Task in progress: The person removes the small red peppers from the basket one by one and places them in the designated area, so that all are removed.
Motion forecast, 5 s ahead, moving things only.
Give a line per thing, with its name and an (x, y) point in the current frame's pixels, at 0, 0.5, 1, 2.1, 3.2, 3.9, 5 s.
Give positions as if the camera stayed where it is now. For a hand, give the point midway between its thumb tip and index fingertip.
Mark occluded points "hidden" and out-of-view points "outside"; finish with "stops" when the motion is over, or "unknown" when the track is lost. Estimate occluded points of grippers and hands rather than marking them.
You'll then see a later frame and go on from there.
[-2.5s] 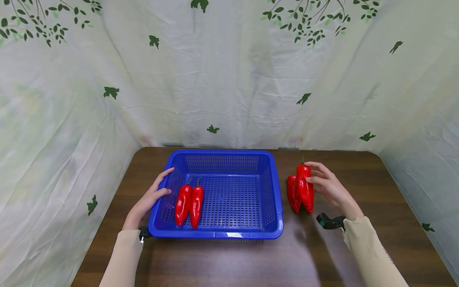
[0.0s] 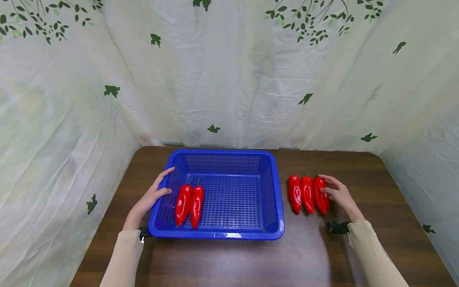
right hand: (314, 181) (318, 179) (321, 173) (276, 166) (232, 171) (216, 179) (202, 184)

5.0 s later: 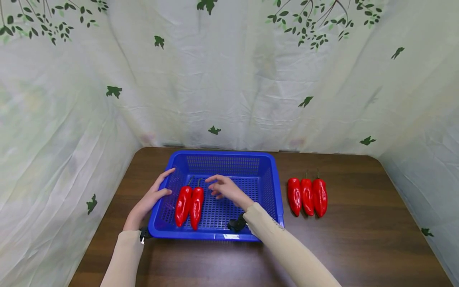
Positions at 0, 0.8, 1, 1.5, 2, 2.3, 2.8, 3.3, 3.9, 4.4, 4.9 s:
red pepper: (196, 207) (196, 207) (196, 208) (198, 209) (203, 204) (205, 202) (205, 198) (210, 195) (221, 188) (234, 185) (244, 183)
right hand: (202, 185) (192, 193) (192, 195) (190, 200) (194, 195) (194, 193) (196, 191) (202, 187) (213, 179) (227, 175) (236, 173)

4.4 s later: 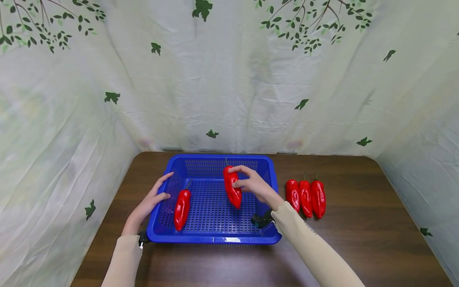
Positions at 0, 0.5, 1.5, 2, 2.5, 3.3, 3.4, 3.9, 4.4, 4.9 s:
red pepper: (232, 187) (242, 186) (263, 181) (275, 182) (285, 183) (309, 188) (313, 188) (327, 191) (334, 192) (336, 197)
right hand: (224, 178) (234, 176) (256, 171) (268, 171) (279, 173) (303, 176) (306, 176) (320, 180) (328, 182) (329, 185)

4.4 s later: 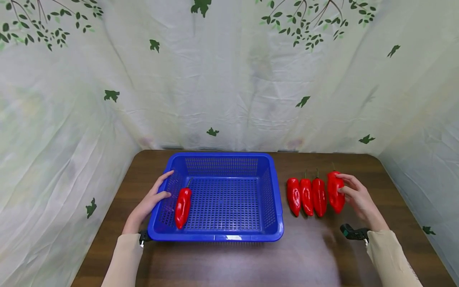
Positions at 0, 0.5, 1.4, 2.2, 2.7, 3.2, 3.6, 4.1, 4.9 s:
right hand: (330, 180) (331, 184) (325, 187) (330, 184) (331, 174) (307, 171) (280, 171) (257, 169) (228, 173)

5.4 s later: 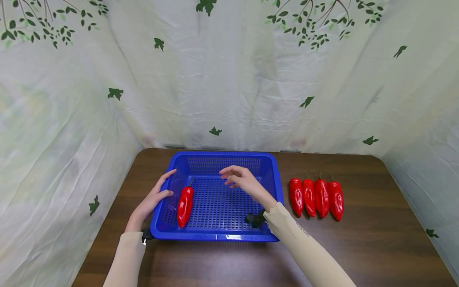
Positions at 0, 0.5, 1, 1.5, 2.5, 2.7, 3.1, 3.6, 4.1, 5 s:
red pepper: (185, 206) (185, 206) (185, 206) (185, 206) (185, 206) (184, 208) (185, 209) (184, 210) (186, 209) (195, 196)
right hand: (217, 175) (208, 179) (201, 181) (193, 186) (184, 193) (180, 196) (180, 197) (180, 199) (182, 197) (186, 185)

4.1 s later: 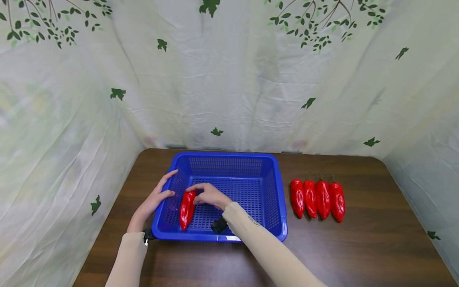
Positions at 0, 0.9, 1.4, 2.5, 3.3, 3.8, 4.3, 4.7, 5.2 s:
red pepper: (187, 209) (197, 196) (205, 189) (230, 183) (258, 184) (275, 183) (296, 186) (312, 191) (326, 191)
right hand: (183, 197) (188, 185) (195, 177) (220, 169) (248, 170) (266, 169) (287, 171) (302, 174) (318, 175)

